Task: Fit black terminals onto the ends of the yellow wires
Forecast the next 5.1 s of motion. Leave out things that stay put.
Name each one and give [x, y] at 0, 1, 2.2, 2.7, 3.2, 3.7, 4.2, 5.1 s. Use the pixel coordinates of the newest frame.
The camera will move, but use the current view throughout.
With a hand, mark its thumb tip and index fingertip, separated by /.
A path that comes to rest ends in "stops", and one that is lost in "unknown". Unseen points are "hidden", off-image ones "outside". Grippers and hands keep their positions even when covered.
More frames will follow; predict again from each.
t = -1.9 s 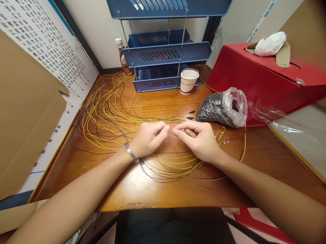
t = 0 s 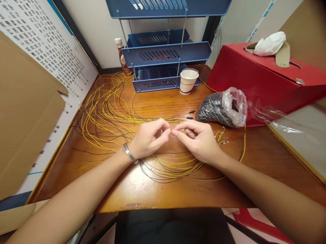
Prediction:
left hand: [169, 132]/[168, 135] [169, 128]/[163, 145] [171, 131]/[173, 130] [170, 131]/[171, 132] [169, 130]/[168, 135] [169, 128]/[162, 139] [170, 131]/[170, 130] [170, 130]/[169, 136]

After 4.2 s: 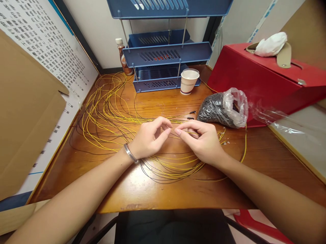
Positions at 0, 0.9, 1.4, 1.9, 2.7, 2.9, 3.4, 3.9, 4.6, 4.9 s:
left hand: [171, 131]/[171, 130] [171, 130]/[170, 137] [172, 131]/[169, 142] [170, 130]/[173, 126] [172, 130]/[173, 131] stops

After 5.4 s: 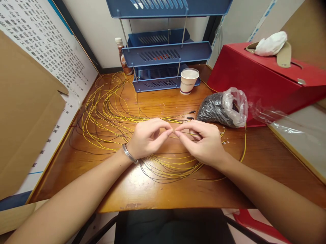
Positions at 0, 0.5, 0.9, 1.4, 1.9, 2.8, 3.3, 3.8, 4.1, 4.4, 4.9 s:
left hand: [173, 132]/[172, 132] [172, 131]/[171, 133] [172, 132]/[172, 133] [172, 131]/[171, 133] [172, 132]/[171, 133] [172, 132]/[171, 133] [171, 132]/[170, 133] [171, 131]/[170, 133] [168, 129]/[167, 133] [167, 129]/[165, 136] [167, 123]/[161, 137]

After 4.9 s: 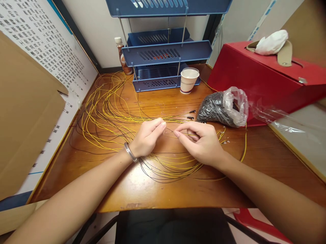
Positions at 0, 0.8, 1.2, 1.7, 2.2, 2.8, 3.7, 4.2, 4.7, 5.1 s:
thin yellow and black wire: [172, 131] [174, 133] [174, 132] [175, 130] [175, 129] [179, 121] stops
left hand: [167, 123]/[161, 137] [205, 100]/[202, 104] [233, 104]/[229, 103] [230, 109]/[222, 109] [183, 94]/[179, 95] [174, 125]/[170, 117] [174, 123]/[174, 121] [171, 124]/[172, 114] [173, 124]/[173, 121] [173, 124]/[172, 122]
right hand: [177, 132]/[175, 135] [177, 135]/[175, 137] [179, 136]/[179, 138] [174, 142]/[174, 143] [178, 129]/[177, 132] [183, 124]/[182, 126] stops

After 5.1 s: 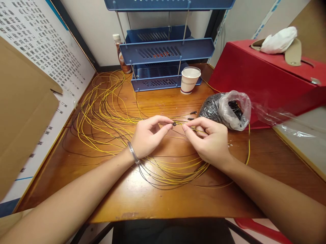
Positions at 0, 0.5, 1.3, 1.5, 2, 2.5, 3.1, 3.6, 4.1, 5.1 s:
small black terminal: [174, 124] [174, 124] [174, 125] [174, 125] [174, 126] [174, 126] [174, 126] [174, 125] [174, 126] [171, 136]
left hand: [174, 126]/[172, 124] [173, 126]/[172, 125] [172, 127]/[172, 126] [173, 127]/[172, 126] [173, 127]/[172, 126] [174, 127]/[173, 127] [173, 127]/[172, 127] [174, 127]/[172, 127] [174, 128]/[173, 127] [174, 131]/[176, 130]

